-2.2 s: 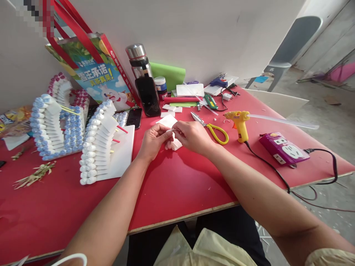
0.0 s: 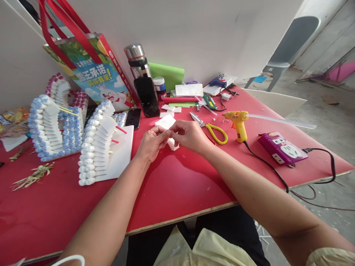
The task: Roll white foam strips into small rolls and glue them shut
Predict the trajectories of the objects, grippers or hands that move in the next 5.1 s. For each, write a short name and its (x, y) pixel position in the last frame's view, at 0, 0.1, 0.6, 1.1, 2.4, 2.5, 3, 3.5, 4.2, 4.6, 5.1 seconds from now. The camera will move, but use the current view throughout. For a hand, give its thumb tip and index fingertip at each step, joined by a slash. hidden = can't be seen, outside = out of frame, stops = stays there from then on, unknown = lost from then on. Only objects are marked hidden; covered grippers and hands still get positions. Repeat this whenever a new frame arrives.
left hand: (172, 130)/(166, 135) (173, 132)/(167, 134) (173, 133)/(174, 134) (173, 135)/(174, 137) (167, 126)/(171, 136) (167, 126)/(171, 136) (172, 126)/(171, 136) (166, 122)/(170, 137) (175, 132)/(171, 134) (171, 129)/(171, 128) (171, 133)/(172, 132)
right hand: (171, 135)/(170, 136) (171, 135)/(170, 136) (171, 134)/(175, 135) (170, 127)/(177, 134) (171, 134)/(176, 134) (170, 134)/(175, 134) (170, 134)/(171, 133) (172, 135)/(174, 133) (172, 136)/(171, 127) (175, 132)/(173, 125) (173, 133)/(169, 129)

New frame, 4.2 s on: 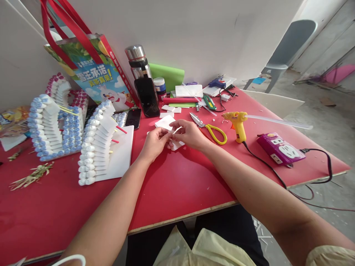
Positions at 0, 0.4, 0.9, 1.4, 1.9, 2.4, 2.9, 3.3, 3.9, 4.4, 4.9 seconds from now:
right hand: (172, 136)/(171, 128) (175, 133)/(174, 125) (173, 133)/(170, 130) (177, 132)/(173, 134) (176, 133)/(176, 133) (175, 133)/(177, 133) (175, 132)/(176, 132) (171, 131)/(177, 134) (176, 135)/(173, 130) (175, 132)/(174, 132) (180, 135)/(175, 137)

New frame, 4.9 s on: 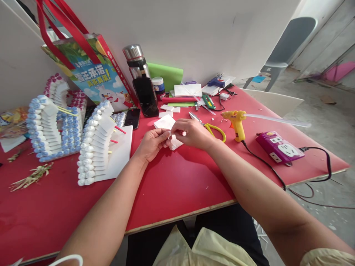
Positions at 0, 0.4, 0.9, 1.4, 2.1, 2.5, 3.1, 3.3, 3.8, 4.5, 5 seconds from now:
small white foam strip: (170, 134) (168, 129) (171, 133) (164, 130) (159, 129) (156, 127) (158, 128) (160, 127) (163, 128) stops
yellow hot glue gun: (236, 120) (236, 120) (236, 120) (236, 120) (236, 120) (238, 118) (191, 117) (190, 118) (187, 122) stops
left hand: (173, 133)/(172, 136) (169, 130)/(168, 132) (172, 132)/(170, 133) (168, 131)/(166, 131) (160, 128)/(160, 127) (156, 128)/(158, 128) (158, 126)/(158, 128) (160, 126)/(160, 128) stops
right hand: (178, 134)/(174, 136) (175, 129)/(172, 129) (172, 132)/(176, 135) (181, 113)/(182, 122) (235, 133)/(242, 133) (228, 123)/(229, 129) (187, 123)/(190, 136) (187, 127)/(192, 141) (184, 131)/(191, 144) (182, 132)/(193, 145) (184, 132)/(194, 145)

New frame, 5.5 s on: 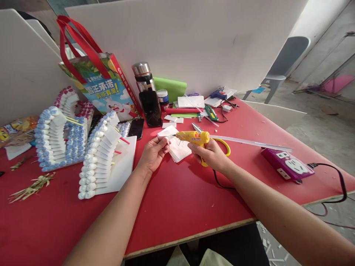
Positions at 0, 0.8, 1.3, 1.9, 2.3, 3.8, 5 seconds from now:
yellow hot glue gun: (196, 139) (197, 139) (194, 141) (196, 141) (223, 127) (238, 133) (238, 133)
right hand: (189, 144)/(200, 158) (190, 144)/(199, 156) (188, 147)/(197, 157) (189, 146)/(197, 157) (215, 130)/(215, 140) (172, 148)/(167, 139) (173, 151)/(167, 139)

